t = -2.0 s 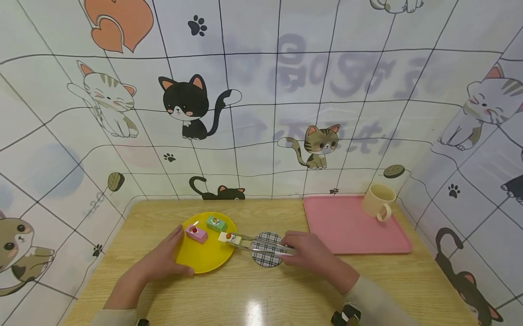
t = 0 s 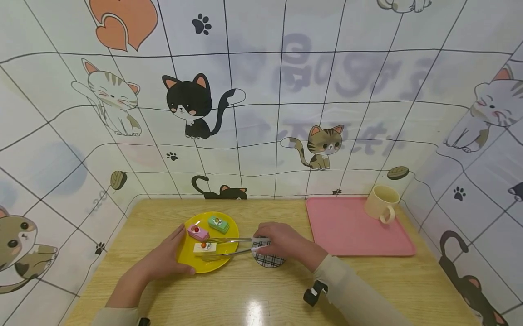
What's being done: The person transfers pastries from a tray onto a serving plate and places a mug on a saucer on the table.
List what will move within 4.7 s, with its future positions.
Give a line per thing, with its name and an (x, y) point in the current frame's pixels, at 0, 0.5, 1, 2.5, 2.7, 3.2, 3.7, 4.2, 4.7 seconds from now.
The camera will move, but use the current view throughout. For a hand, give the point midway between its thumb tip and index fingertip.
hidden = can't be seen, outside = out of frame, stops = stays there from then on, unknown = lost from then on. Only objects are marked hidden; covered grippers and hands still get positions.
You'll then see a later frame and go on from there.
metal tongs: (249, 245) (251, 244) (262, 244) (330, 250) (342, 252) (363, 257) (373, 261) (379, 263) (382, 262)
right hand: (257, 247) (260, 247) (267, 246) (339, 256) (349, 257) (371, 264) (381, 268) (388, 271) (389, 270)

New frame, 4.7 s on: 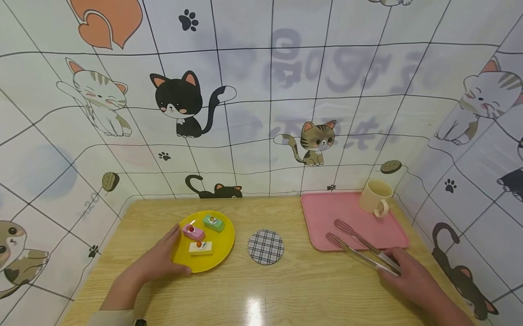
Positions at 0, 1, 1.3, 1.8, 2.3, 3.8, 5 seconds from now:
right hand: (383, 264) (381, 259) (384, 250) (391, 228) (390, 208) (386, 202) (388, 202)

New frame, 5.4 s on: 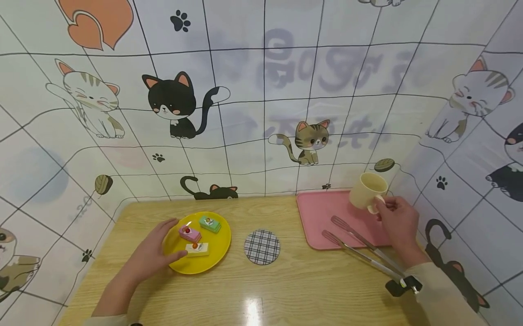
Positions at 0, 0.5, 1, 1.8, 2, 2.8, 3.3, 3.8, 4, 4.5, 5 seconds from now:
pale yellow mug: (368, 190) (361, 192) (349, 194) (331, 201) (326, 204) (303, 214) (289, 222) (275, 229) (271, 233) (268, 235) hidden
left hand: (187, 237) (202, 238) (220, 240) (246, 246) (250, 246) stops
right hand: (382, 200) (376, 202) (367, 207) (349, 214) (344, 217) (321, 224) (307, 232) (293, 240) (290, 244) (287, 245) unknown

